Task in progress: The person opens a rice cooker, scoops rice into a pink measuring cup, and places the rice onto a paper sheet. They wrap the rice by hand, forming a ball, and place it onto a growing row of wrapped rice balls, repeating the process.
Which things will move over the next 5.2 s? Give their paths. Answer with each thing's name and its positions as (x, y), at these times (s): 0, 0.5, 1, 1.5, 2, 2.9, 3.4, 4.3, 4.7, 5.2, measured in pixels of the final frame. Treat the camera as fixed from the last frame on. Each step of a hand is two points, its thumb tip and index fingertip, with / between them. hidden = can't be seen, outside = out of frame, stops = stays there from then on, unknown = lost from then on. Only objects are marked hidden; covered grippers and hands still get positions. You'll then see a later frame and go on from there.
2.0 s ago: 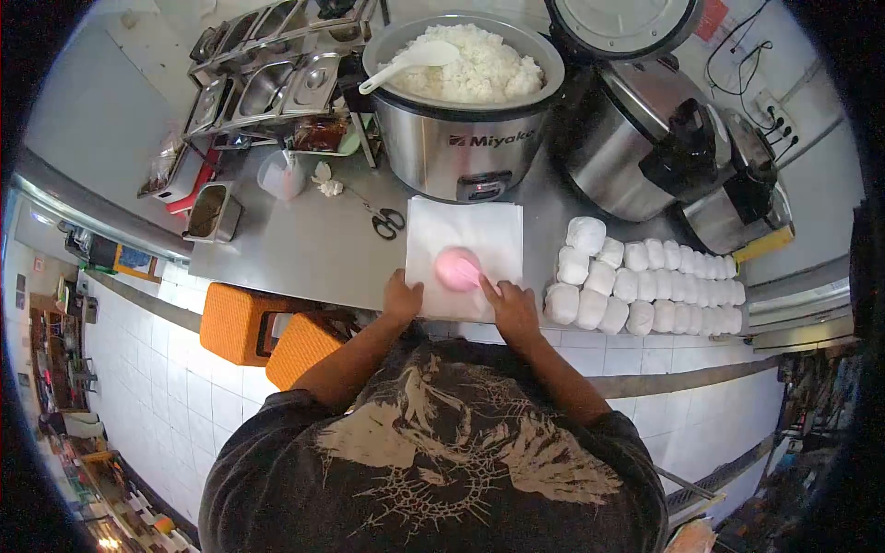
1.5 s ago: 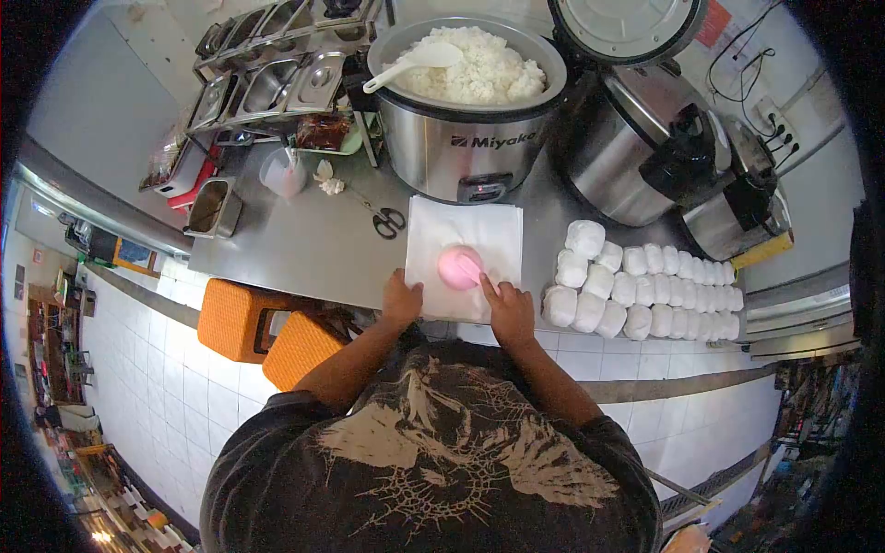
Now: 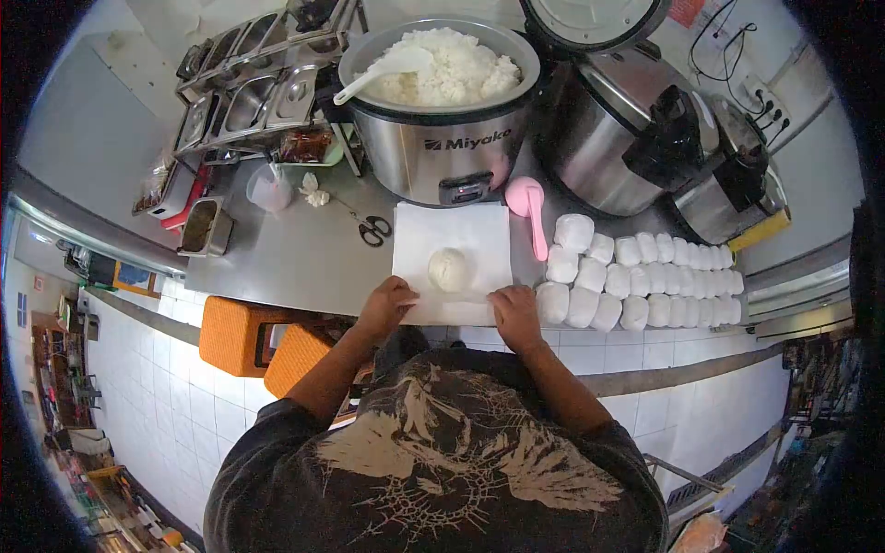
white paper rice wrapper: (451, 261) (449, 261) (449, 258) (451, 255) (438, 271) (441, 280) (449, 276) (447, 276) (447, 274) (448, 304)
left hand: (409, 306)/(414, 294) (406, 283)/(405, 284) (406, 272)/(403, 265) (419, 239)/(420, 227) (412, 293)/(418, 281) (435, 319)/(419, 282) (429, 282)/(426, 269) (427, 280)/(428, 273) (427, 276)/(436, 260) (444, 303)/(449, 287)
right hand: (493, 307)/(492, 297) (489, 284)/(495, 275) (458, 310)/(453, 299) (455, 314)/(447, 290) (458, 274)/(445, 261) (447, 317)/(469, 280) (467, 282)/(473, 270) (471, 296)/(468, 292) (469, 296)/(465, 286) (462, 319)/(467, 303)

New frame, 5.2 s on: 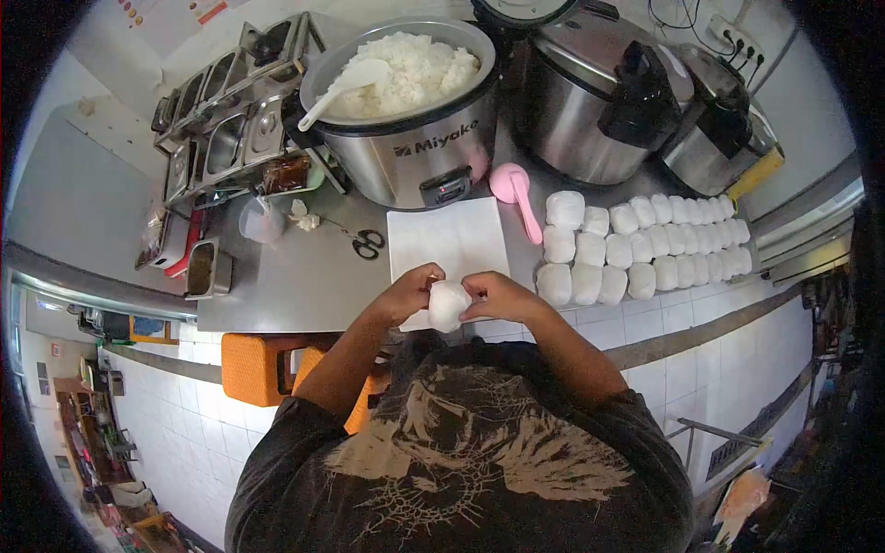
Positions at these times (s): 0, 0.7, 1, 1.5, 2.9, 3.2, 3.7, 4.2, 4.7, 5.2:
pink measuring scoop: (513, 191) (513, 191) (513, 191) (513, 191) (513, 191) (513, 191) (513, 191) (537, 170) (410, 45) (417, 63)
white rice paddle: (351, 80) (351, 80) (351, 80) (351, 80) (351, 80) (351, 80) (351, 80) (341, 74) (344, 78) (372, 69)
white paper rice wrapper: (447, 304) (496, 283) (493, 310) (599, 215) stops
left hand: (443, 303)/(445, 287) (473, 283)/(474, 275) (486, 320)/(499, 298) (450, 294)/(451, 297) (561, 208)/(572, 222) (568, 207)/(569, 221) (476, 165)/(487, 151) (295, 92)/(301, 87) (299, 89)/(307, 95) (320, 82)/(331, 78)
right hand: (463, 317)/(465, 299) (498, 289)/(493, 268) (508, 316)/(486, 284) (594, 211)/(614, 205) (539, 288)/(564, 264) (552, 293)/(574, 264) (521, 218)/(559, 179) (527, 186)/(545, 160) (418, 39)/(430, 40) (427, 71)/(431, 80)

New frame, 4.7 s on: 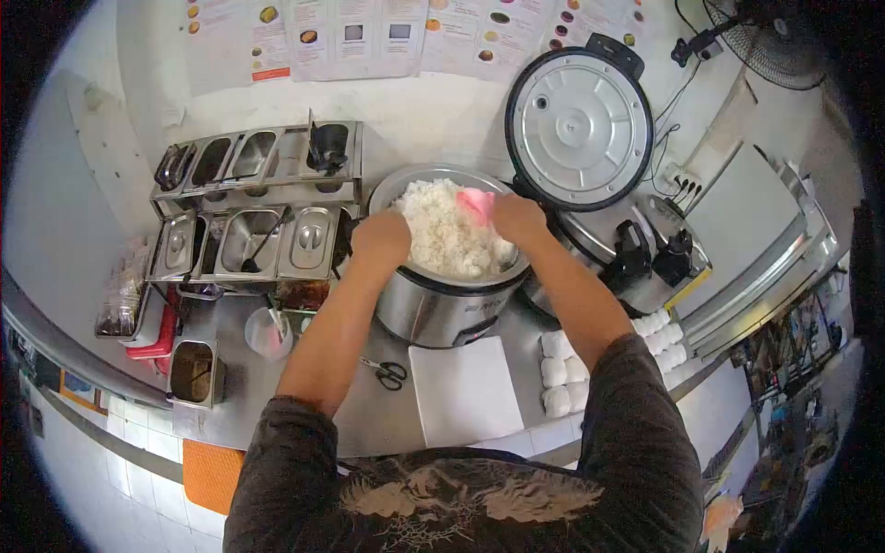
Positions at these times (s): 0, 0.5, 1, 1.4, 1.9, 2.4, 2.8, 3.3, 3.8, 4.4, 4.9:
pink measuring scoop: (477, 206) (473, 222) (510, 242) (515, 253) (508, 246) (516, 230) (524, 247) (471, 391) (472, 388) (517, 348) (517, 348)
white rice paddle: (405, 217) (429, 213) (494, 229) (505, 227) (458, 215) (505, 216) (451, 210) (446, 231) stops
molded rice portion: hidden hidden hidden hidden (514, 239) (524, 222) (530, 242) hidden hidden (481, 392) (481, 392)
left hand: (394, 229)/(392, 234) (409, 226)/(412, 222) (482, 259)/(485, 247) (494, 246)/(498, 238) (455, 223)/(460, 210) (483, 249)/(494, 225) (452, 224)/(452, 197) (441, 438)/(446, 421) (441, 432)/(443, 424) (434, 408)/(428, 402) (446, 432)/(447, 426)
right hand: (500, 212)/(502, 211) (490, 237)/(490, 243) (510, 262)/(506, 273) (518, 257)/(519, 266) (519, 265)/(519, 280) (527, 252)/(529, 265) (548, 275)/(540, 277) (506, 402)/(497, 380) (506, 408)/(497, 387) (500, 425)/(497, 411) (517, 419)/(512, 413)

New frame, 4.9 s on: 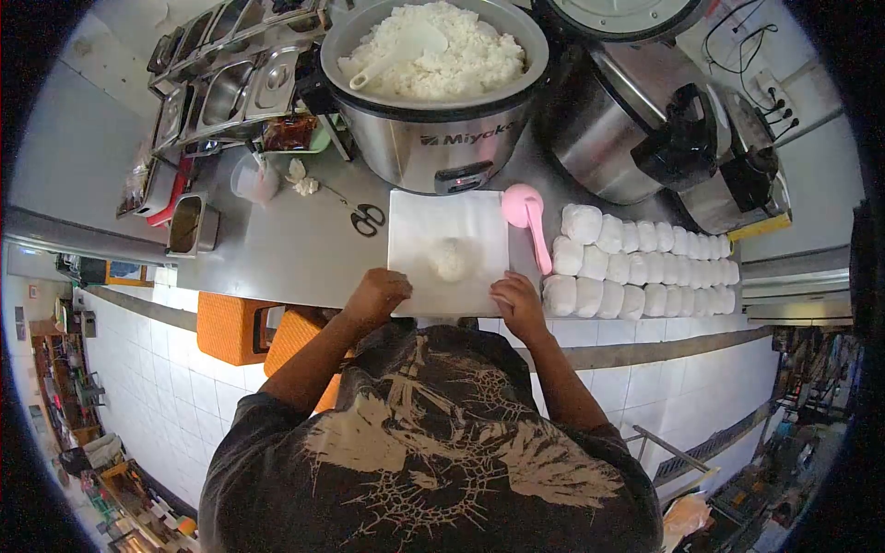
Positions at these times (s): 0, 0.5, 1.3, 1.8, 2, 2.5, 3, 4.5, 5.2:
white paper rice wrapper: (448, 254) (447, 248) (445, 247) (438, 264) (448, 275) (448, 268) (452, 265) (466, 293) (618, 267)
left hand: (405, 295)/(407, 288) (403, 265)/(397, 267) (416, 222)/(416, 209) (399, 280)/(410, 264) (438, 302)/(446, 264) (431, 302)/(431, 268) (432, 267)/(430, 256) (464, 299)/(462, 282) (543, 328)/(530, 303)
right hand: (498, 301)/(494, 292) (491, 269)/(498, 262) (452, 281)/(459, 248) (464, 273)/(453, 256) (456, 292)/(453, 265) (459, 310)/(471, 267) (473, 268)/(476, 261) (489, 303)/(488, 290) (627, 268)/(639, 260)

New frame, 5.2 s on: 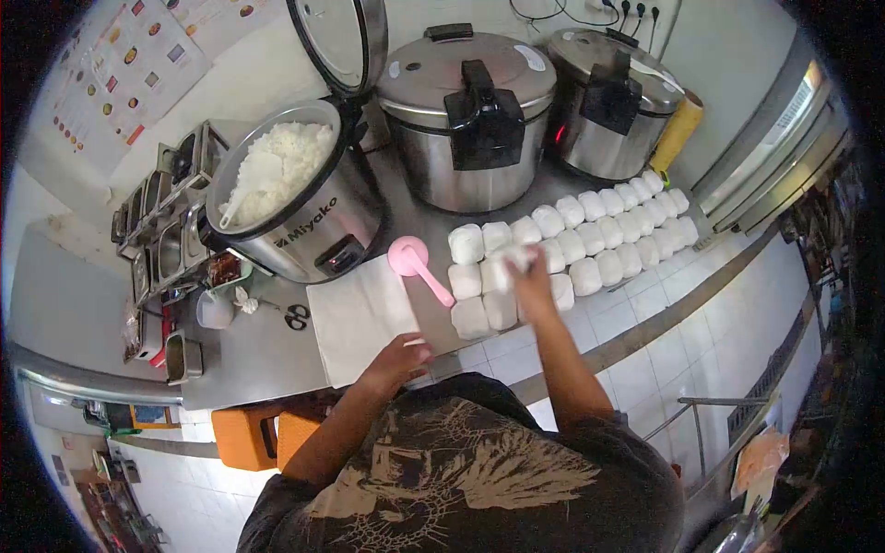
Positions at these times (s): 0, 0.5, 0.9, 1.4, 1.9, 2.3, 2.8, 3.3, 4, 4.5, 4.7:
pink measuring scoop: (413, 263) (413, 263) (386, 209) (264, 134) (271, 144) (253, 150) (297, 136) (273, 154) (259, 152) (262, 151) (249, 159)
white rice paddle: (249, 180) (249, 180) (251, 173) (238, 172) (221, 151) (254, 146) (241, 158) (230, 169) (269, 143) stops
white paper rice wrapper: (509, 265) (463, 243) stops
left hand: (427, 353)/(422, 336) (299, 302)/(293, 289) (235, 204)/(235, 188) (216, 181)/(220, 181) (201, 175)/(205, 176) (230, 191)/(234, 180) (204, 203)/(208, 206) (205, 188)/(212, 183) (231, 183)/(241, 165) (222, 190)/(232, 166) (222, 183)/(233, 161)
right hand: (506, 262)/(522, 248) (447, 242)/(459, 224) (398, 221)/(399, 196) (270, 130)/(276, 125) (275, 151)/(281, 159) (263, 163)/(267, 175) (299, 153)/(315, 145) (270, 158)/(274, 168) (264, 166)/(266, 174) (275, 164)/(274, 173) (264, 174)/(264, 184)

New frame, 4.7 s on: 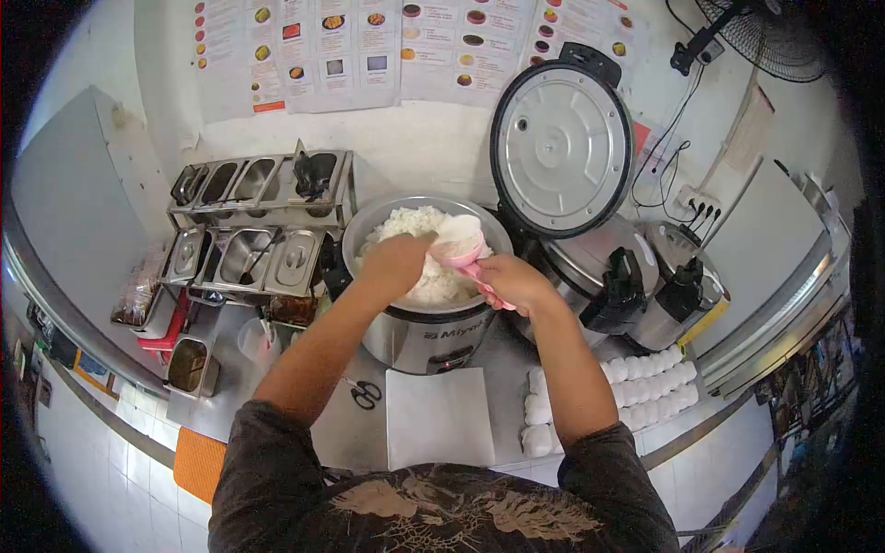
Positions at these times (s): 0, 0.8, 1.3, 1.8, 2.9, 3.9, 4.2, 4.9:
pink measuring scoop: (462, 250) (502, 302) (443, 421) (443, 419) (514, 370) stops
white rice paddle: (454, 232) (419, 244) (420, 256) stops
white paper rice wrapper: (438, 418) (438, 418) (438, 418) (438, 418) (436, 422) (437, 415) (434, 418) (437, 437)
molded rice portion: (456, 243) (512, 296) hidden hidden (439, 439) (439, 430) hidden hidden
left hand: (415, 252)/(429, 235) (412, 258)/(407, 239) (410, 467)/(413, 443) (404, 457)/(408, 443) (407, 464)/(407, 458) (405, 401)/(407, 392) (409, 435)/(415, 428) (428, 469)/(418, 440)
right hand: (476, 275)/(475, 285) (536, 341)/(524, 341) (477, 440)/(460, 425) (480, 432)/(466, 414) (478, 458)/(477, 452) (450, 455)/(445, 432) (456, 416)/(447, 412) (451, 464)/(461, 430)

